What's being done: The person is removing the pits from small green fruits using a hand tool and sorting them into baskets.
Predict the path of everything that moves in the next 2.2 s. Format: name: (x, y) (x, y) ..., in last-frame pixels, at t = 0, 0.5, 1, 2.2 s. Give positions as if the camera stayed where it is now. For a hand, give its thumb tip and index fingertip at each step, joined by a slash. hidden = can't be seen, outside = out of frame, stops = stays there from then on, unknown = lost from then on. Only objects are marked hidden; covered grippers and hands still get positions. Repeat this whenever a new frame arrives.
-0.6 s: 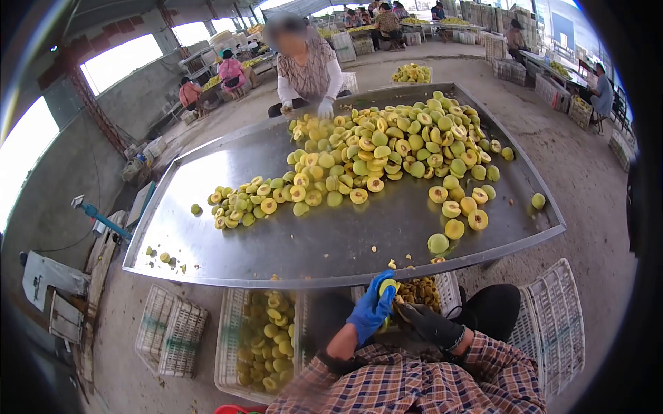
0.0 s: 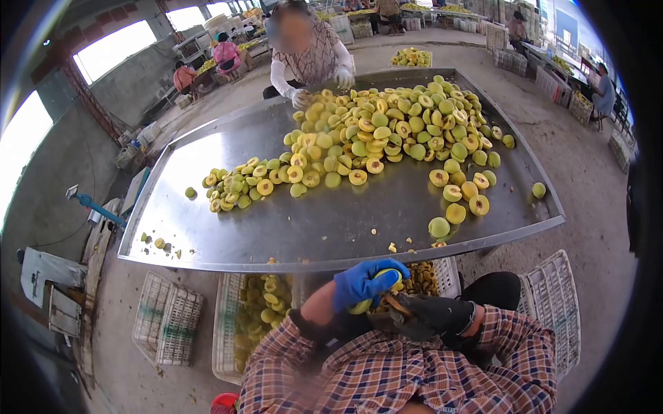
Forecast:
green-yellow fruit halves: (386, 282) (390, 272) (391, 231) hidden
small pitting knife: (397, 304) (394, 296) (395, 265) (412, 291)
left hand: (396, 274)/(403, 270) (401, 256)/(409, 250) (384, 222)/(398, 225) (255, 300)/(257, 302)
right hand: (400, 292)/(388, 309) (401, 277)/(388, 291) (406, 284)/(391, 266) (405, 290)/(405, 293)

